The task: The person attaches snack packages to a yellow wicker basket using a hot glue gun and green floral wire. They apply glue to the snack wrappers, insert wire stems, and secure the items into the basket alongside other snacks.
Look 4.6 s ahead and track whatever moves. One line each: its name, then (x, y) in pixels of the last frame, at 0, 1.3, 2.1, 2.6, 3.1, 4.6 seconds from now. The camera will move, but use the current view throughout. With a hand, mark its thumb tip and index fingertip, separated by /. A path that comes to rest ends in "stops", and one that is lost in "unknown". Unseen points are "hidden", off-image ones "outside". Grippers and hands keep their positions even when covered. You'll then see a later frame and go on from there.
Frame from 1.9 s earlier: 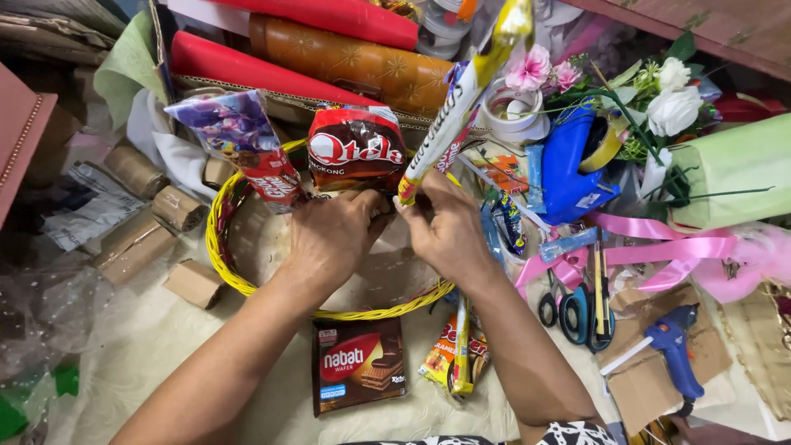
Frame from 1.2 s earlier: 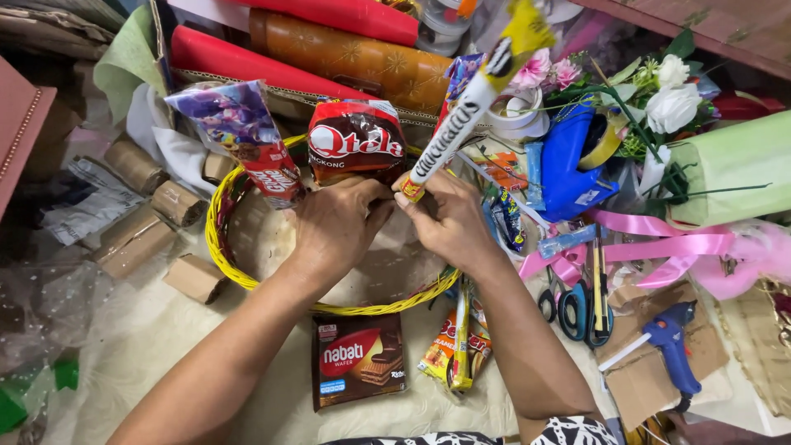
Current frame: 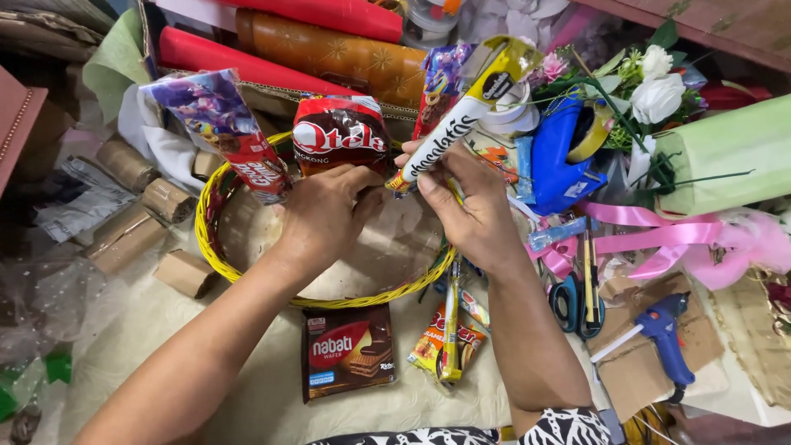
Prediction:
yellow and white Chocolatos wafer stick pack: (457, 120) (427, 136) (426, 145) (426, 137) (424, 136) (421, 129)
left hand: (379, 195)/(381, 185) (375, 205)/(375, 193) (376, 220)/(369, 190) (397, 193)/(392, 173) (393, 194)/(387, 180) (386, 200)/(387, 182)
right hand: (423, 172)/(406, 145) (389, 183)/(388, 174) (420, 197)/(413, 163) (409, 183)/(398, 149) (395, 183)/(389, 170) (389, 179)/(392, 172)

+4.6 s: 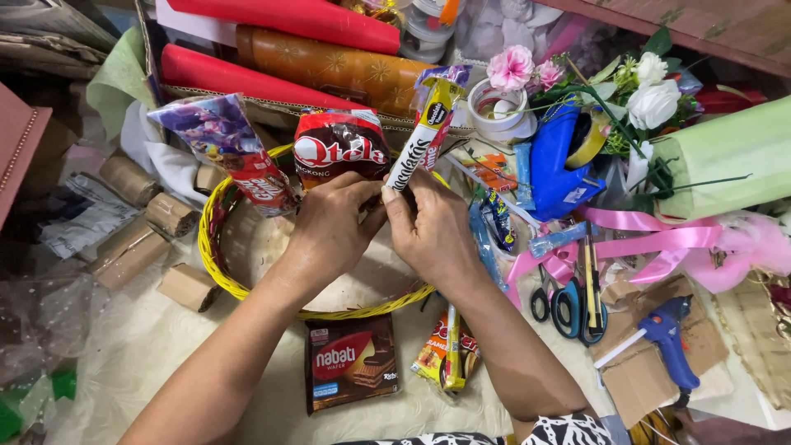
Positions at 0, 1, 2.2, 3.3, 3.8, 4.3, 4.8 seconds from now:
yellow and white Chocolatos wafer stick pack: (419, 140) (413, 147) (412, 156) stops
left hand: (385, 209)/(386, 192) (390, 213)/(386, 191) (415, 267)/(403, 259) (424, 259)/(405, 224) (416, 291)/(414, 255) (280, 231)/(246, 237) (441, 255)/(406, 248)
right hand: (388, 190)/(391, 182) (424, 139)/(425, 136) (416, 183)/(420, 157) (423, 197)/(414, 177) (424, 196)/(419, 171) (419, 189)/(416, 165) (408, 183)/(416, 169)

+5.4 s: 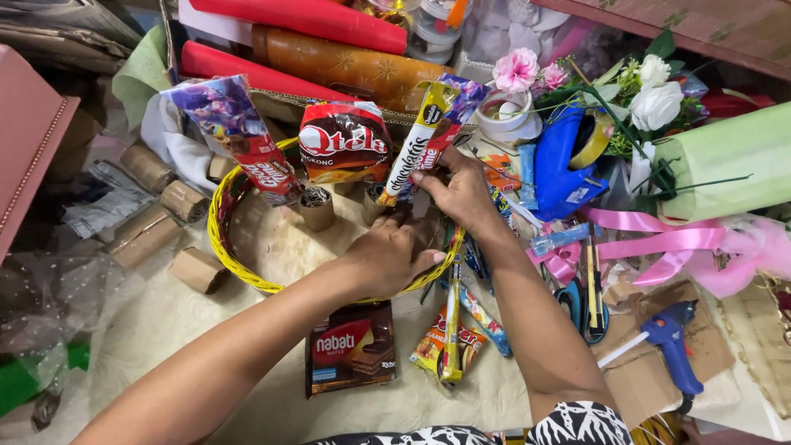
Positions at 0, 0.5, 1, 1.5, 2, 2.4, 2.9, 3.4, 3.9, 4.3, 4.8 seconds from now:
red and purple Good Time cookie pack with wire stem: (446, 126) (447, 121) (451, 118) (485, 96) (643, 134) (376, 330) (332, 314) (323, 305) (314, 303) (315, 302) (298, 315)
left hand: (441, 252)/(414, 231) (436, 258)/(416, 236) (439, 252)/(408, 239) (438, 253)/(408, 239) (449, 275)/(457, 240) (433, 339)/(426, 266) (355, 329)/(364, 273) (342, 317)/(352, 266) (351, 308)/(353, 276) (351, 310)/(350, 280) (357, 329)/(345, 294)
right hand: (413, 174)/(419, 162) (411, 171)/(416, 160) (414, 167)/(422, 153) (439, 145)/(445, 131) (553, 182)/(568, 172) (434, 325)/(436, 281) (458, 302)/(447, 282) (456, 306)/(470, 320) (456, 312)/(466, 325) (456, 322)/(467, 335) (444, 343)/(453, 360)

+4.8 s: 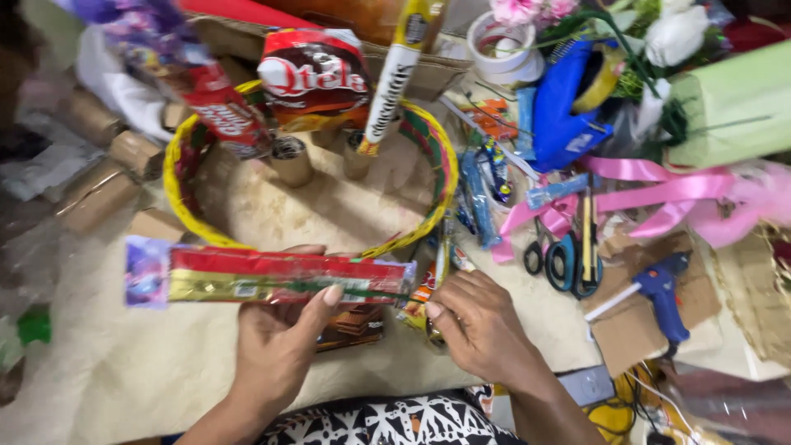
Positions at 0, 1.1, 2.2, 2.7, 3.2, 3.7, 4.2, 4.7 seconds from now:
red and purple Good Time cookie pack with wire stem: (269, 277) (446, 245) (438, 282) (440, 279) (436, 276) (435, 277) (442, 275) (436, 255)
blue hot glue gun: (660, 288) (657, 282) (604, 342) (552, 315) (546, 299) (543, 298) (556, 297) (734, 333)
left hand: (335, 291)/(323, 253) (422, 294)/(432, 280) (429, 299)/(447, 297) (432, 297)/(437, 294) (429, 296)/(426, 289) (430, 296)/(440, 283) (429, 296)/(429, 283) (427, 277)/(449, 244)
right hand: (430, 303)/(440, 319) (656, 317)/(686, 300) (612, 380)/(599, 343) (564, 351)/(563, 312) (560, 337)/(559, 312) (557, 339)/(560, 322) (562, 339)/(558, 320) (696, 364)/(758, 381)

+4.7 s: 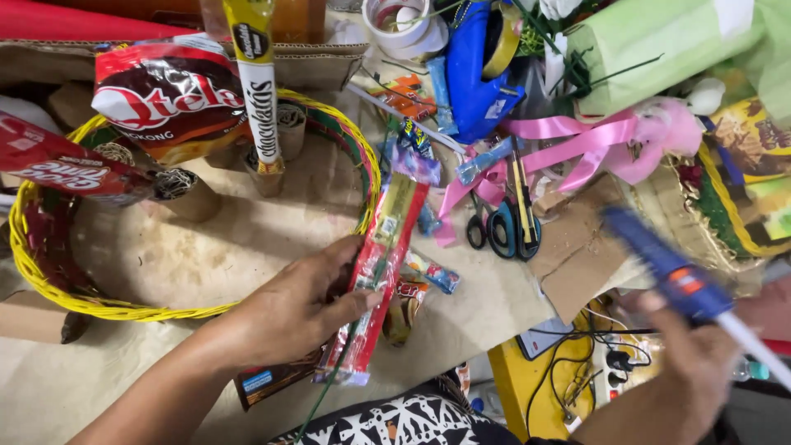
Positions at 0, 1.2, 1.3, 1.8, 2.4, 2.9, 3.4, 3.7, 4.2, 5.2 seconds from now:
red and purple Good Time cookie pack with wire stem: (381, 266) (369, 186) (368, 184) (364, 183) (363, 183) (368, 178) (366, 183) (362, 179) (361, 177) (369, 189)
blue hot glue gun: (667, 266) (611, 234) stops
left hand: (375, 293)/(392, 249) (388, 228)/(384, 186) (387, 226)/(383, 189) (379, 224)/(377, 187) (380, 224)/(377, 199) (391, 250)/(385, 193) (387, 238)/(381, 191) (385, 236)/(379, 195) (383, 236)/(373, 191) (383, 248)/(378, 190)
right hand: (641, 298)/(692, 302) (389, 344)/(385, 354) (387, 343)/(388, 354) (390, 340)/(397, 357) (392, 341)/(395, 360) (392, 338)/(395, 354) (392, 336)/(396, 354) (399, 333)/(403, 353) (397, 332)/(396, 349) (524, 83)/(525, 75)

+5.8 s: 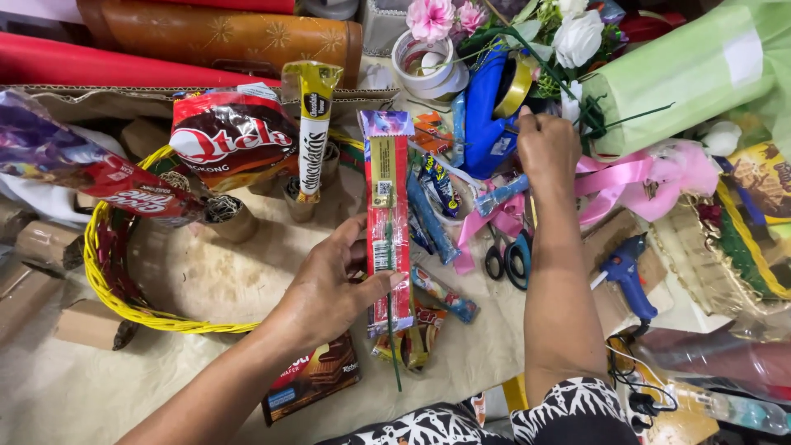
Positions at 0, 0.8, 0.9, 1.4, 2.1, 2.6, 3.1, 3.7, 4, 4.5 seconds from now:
red and purple Good Time cookie pack with wire stem: (388, 222) (391, 225) (392, 225) (390, 225) (390, 224) (385, 227) (393, 236) stops
left hand: (398, 276)/(397, 227) (403, 280)/(390, 217) (403, 282)/(391, 218) (402, 284)/(390, 218) (401, 281)/(388, 218) (394, 280)/(393, 217) (405, 295)/(407, 223) stops
right hand: (524, 111)/(524, 144) (524, 120)/(517, 135) (525, 126)/(518, 141) (505, 140)/(501, 156) (507, 148)/(505, 164) (492, 194)/(481, 199) (426, 242)/(415, 241) (409, 231)/(402, 227) (412, 227)/(404, 221) (409, 224)/(407, 214)

